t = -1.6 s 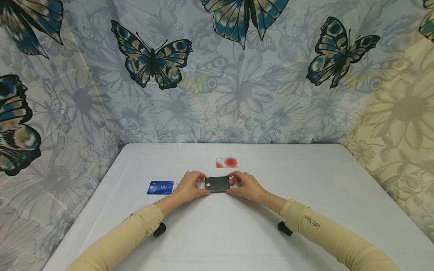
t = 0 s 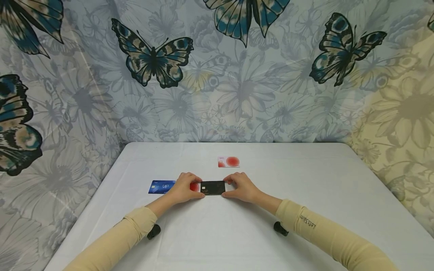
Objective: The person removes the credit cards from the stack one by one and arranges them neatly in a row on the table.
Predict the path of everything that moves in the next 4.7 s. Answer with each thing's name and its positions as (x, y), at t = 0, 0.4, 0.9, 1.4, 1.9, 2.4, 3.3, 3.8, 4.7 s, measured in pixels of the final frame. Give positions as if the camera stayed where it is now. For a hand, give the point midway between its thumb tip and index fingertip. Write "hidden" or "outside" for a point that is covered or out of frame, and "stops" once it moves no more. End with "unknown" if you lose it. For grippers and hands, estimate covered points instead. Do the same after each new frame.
left hand: (209, 189) (209, 189) (209, 189) (209, 189) (215, 188) (222, 186) (228, 175) (228, 171) (226, 165)
right hand: (229, 189) (229, 189) (229, 189) (230, 190) (231, 189) (235, 189) (246, 183) (245, 175) (247, 164)

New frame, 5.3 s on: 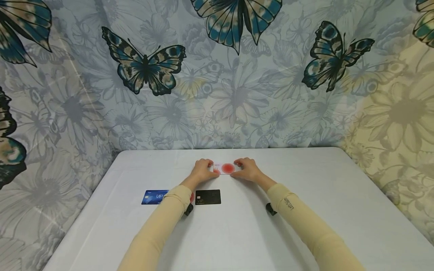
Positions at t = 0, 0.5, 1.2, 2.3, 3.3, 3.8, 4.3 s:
white card with red circles: (224, 169) (224, 169) (224, 168) (230, 175) (235, 189) (235, 193) (235, 195)
left hand: (221, 170) (222, 170) (223, 169) (227, 175) (232, 191) (232, 195) (231, 197)
right hand: (238, 169) (238, 169) (239, 168) (246, 176) (251, 190) (252, 195) (250, 197)

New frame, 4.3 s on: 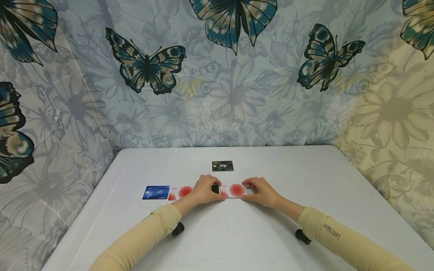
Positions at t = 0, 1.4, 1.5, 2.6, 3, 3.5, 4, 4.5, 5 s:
left hand: (229, 192) (229, 192) (229, 192) (226, 181) (222, 176) (219, 171) (219, 167) stops
right hand: (248, 192) (248, 192) (248, 192) (241, 183) (239, 176) (238, 169) stops

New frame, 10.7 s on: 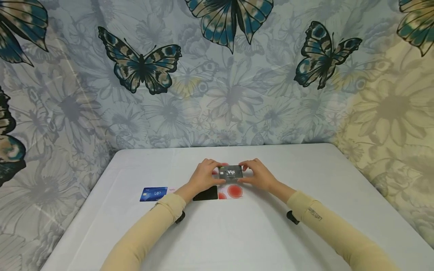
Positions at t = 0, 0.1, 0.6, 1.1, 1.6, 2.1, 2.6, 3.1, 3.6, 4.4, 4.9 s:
black VIP card: (231, 172) (232, 174) (243, 180) (251, 186) (256, 189) (256, 190) (256, 191) (256, 191) (255, 191) stops
left hand: (230, 174) (231, 175) (241, 182) (250, 188) (254, 191) (254, 192) (254, 192) (254, 192) (253, 192) (235, 183) (224, 181)
right hand: (245, 174) (247, 175) (257, 182) (266, 187) (271, 190) (271, 190) (271, 191) (271, 191) (266, 188) (247, 184) (237, 180)

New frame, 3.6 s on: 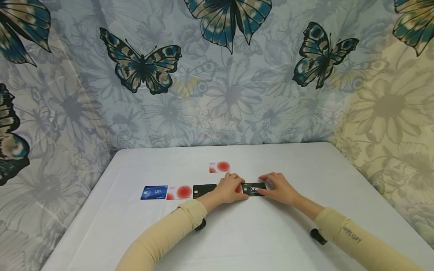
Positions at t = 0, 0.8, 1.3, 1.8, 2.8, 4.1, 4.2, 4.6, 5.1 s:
left hand: (252, 190) (234, 182) (224, 180) (216, 176) (214, 167) stops
right hand: (265, 186) (246, 182) (236, 178) (233, 175) (234, 166) stops

